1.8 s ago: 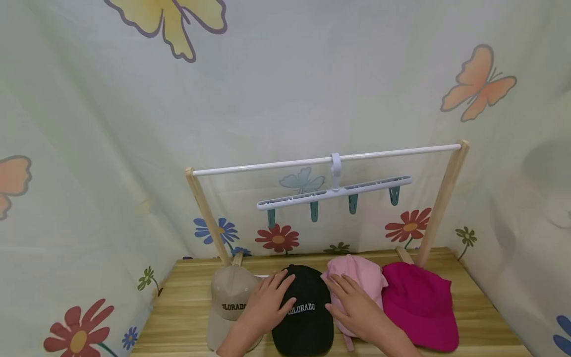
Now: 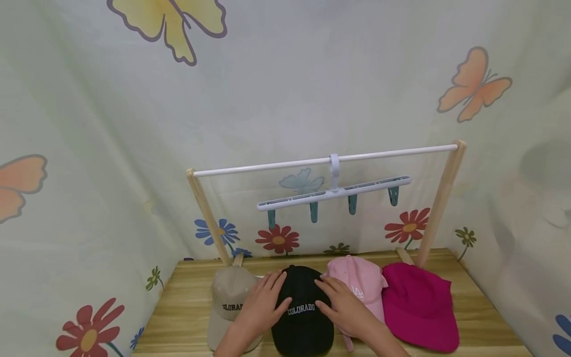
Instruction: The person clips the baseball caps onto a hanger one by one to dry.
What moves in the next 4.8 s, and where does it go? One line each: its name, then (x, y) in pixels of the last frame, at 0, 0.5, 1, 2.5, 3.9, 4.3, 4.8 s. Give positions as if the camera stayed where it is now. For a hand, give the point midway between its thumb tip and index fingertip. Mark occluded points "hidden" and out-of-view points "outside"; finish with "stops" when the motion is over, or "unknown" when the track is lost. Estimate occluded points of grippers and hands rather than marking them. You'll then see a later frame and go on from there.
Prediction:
right hand: (318, 287) (318, 286) (314, 284) (308, 277) (306, 270) stops

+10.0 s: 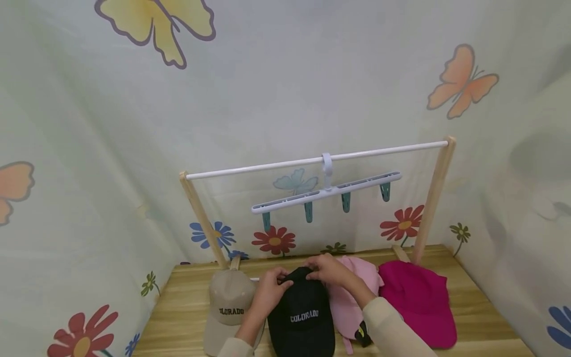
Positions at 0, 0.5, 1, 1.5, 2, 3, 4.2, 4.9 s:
black Colorado baseball cap: (302, 313) (300, 314) (296, 310) (304, 314) (307, 315) (308, 310) (312, 304) (314, 300)
left hand: (296, 275) (296, 278) (295, 274) (297, 277) (302, 277) (302, 272) (306, 266) (308, 264)
right hand: (308, 271) (307, 272) (306, 268) (307, 272) (311, 274) (310, 271) (314, 264) (317, 260)

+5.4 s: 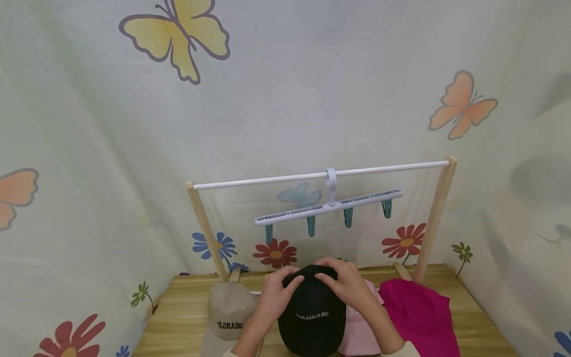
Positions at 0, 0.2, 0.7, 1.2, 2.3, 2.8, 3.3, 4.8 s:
black Colorado baseball cap: (312, 311) (312, 310) (313, 307) (316, 302) (319, 297) (318, 294) (317, 290) (313, 287)
left hand: (308, 271) (308, 271) (309, 267) (312, 261) (317, 255) (317, 251) (317, 247) (313, 243)
right hand: (319, 269) (319, 268) (320, 264) (325, 260) (330, 254) (330, 251) (329, 247) (325, 244)

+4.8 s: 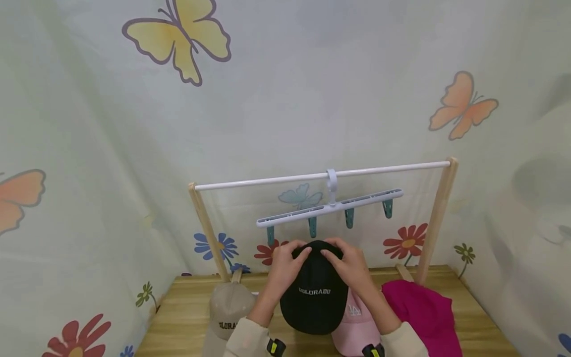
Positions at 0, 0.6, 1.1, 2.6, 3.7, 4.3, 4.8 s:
black Colorado baseball cap: (314, 288) (314, 287) (319, 288) (318, 288) (314, 282) stops
left hand: (315, 244) (314, 243) (310, 227) (314, 216) (312, 218) stops

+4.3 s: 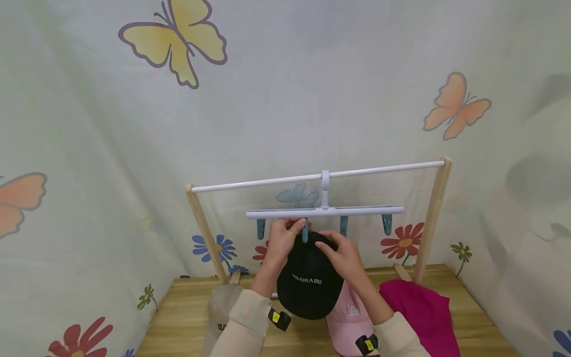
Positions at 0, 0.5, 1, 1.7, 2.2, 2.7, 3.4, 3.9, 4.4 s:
left hand: (309, 217) (309, 220) (310, 222) (310, 222) (303, 231) (284, 243) (282, 267) (292, 277) (302, 287)
right hand: (321, 237) (321, 239) (321, 241) (324, 241) (330, 240) (337, 245) (343, 255) (345, 261) (346, 272)

